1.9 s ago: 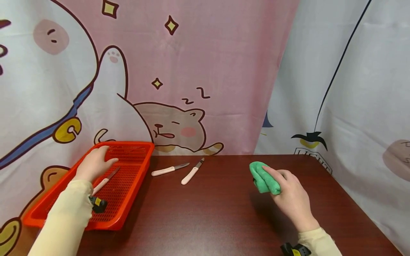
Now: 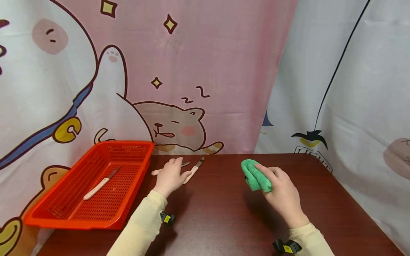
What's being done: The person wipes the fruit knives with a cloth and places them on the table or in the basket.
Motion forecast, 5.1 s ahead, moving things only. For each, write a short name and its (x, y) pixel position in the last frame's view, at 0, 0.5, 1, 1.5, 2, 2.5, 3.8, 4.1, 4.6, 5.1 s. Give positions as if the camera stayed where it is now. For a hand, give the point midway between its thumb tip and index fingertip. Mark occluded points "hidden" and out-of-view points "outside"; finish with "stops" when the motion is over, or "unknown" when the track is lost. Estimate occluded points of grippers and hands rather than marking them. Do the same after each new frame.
green cloth: (256, 176) (254, 178) (253, 178) (252, 179) (252, 180) (253, 180) (235, 184) (229, 183) (226, 183) (236, 170)
white-handled fruit knife: (193, 171) (193, 171) (193, 171) (195, 169) (196, 172) (197, 175) (208, 169) (211, 172) (214, 178) (212, 179)
left hand: (190, 166) (198, 171) (199, 174) (200, 174) (198, 177) (198, 180) (213, 174) (216, 179) (215, 185) (214, 186)
right hand: (265, 176) (263, 177) (262, 178) (261, 179) (261, 180) (261, 180) (245, 183) (239, 181) (234, 181) (246, 170)

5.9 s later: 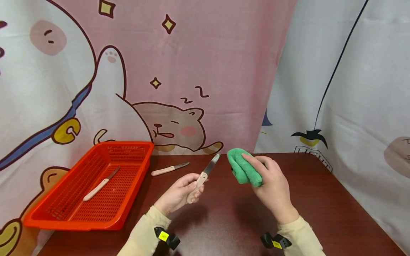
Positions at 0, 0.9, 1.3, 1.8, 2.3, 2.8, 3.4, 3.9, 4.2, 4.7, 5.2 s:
green cloth: (243, 167) (220, 182) (222, 180) (229, 172) (238, 168) (242, 165) (234, 174) (221, 184) (219, 186) (229, 177) (244, 167)
right hand: (255, 167) (229, 180) (230, 178) (238, 172) (247, 169) (252, 166) (244, 173) (229, 181) (226, 183) (239, 176) (254, 168)

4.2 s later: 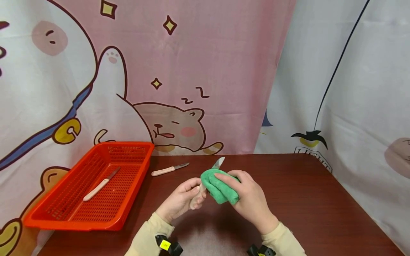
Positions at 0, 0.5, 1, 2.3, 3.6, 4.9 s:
green cloth: (219, 186) (229, 177) (244, 167) (246, 167) (222, 182) (239, 171)
white-handled fruit knife: (206, 183) (209, 182) (208, 183) (203, 175) stops
left hand: (208, 189) (211, 191) (210, 191) (206, 182) (204, 176) (203, 178)
right hand: (226, 183) (239, 176) (254, 168) (255, 168) (232, 180) (248, 172)

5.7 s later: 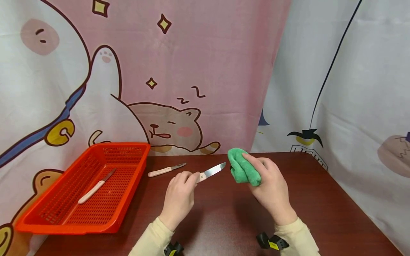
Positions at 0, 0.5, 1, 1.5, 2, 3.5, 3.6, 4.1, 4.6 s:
green cloth: (243, 166) (221, 182) (216, 187) (222, 181) (233, 172) (235, 173) (230, 176) (217, 185) (217, 185)
right hand: (251, 168) (230, 181) (225, 185) (231, 180) (242, 174) (244, 173) (239, 176) (226, 184) (225, 184)

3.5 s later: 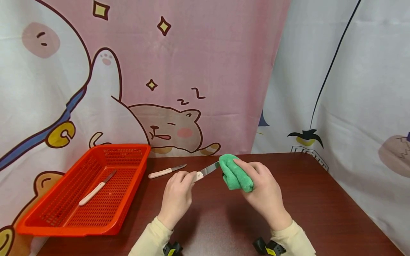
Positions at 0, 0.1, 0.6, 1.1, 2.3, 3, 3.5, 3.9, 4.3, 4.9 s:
green cloth: (235, 174) (230, 176) (218, 186) (217, 186) (244, 167) (248, 166) (251, 170) (255, 174) stops
white-handled fruit knife: (200, 175) (200, 175) (201, 176) (203, 178) (201, 176) (198, 175) (183, 169) (166, 165) (148, 159) (120, 154)
left hand: (198, 179) (199, 179) (200, 180) (204, 180) (200, 180) (197, 180) (182, 175) (166, 169) (148, 165) (122, 159)
right hand: (244, 174) (240, 177) (226, 185) (226, 185) (253, 170) (256, 168) (259, 172) (263, 175) stops

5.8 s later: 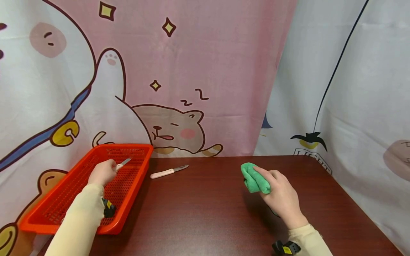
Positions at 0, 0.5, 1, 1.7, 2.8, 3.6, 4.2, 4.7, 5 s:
green cloth: (254, 178) (250, 180) (246, 180) (247, 179) hidden (245, 179) stops
white-handled fruit knife: (118, 167) (119, 174) (120, 180) (119, 183) stops

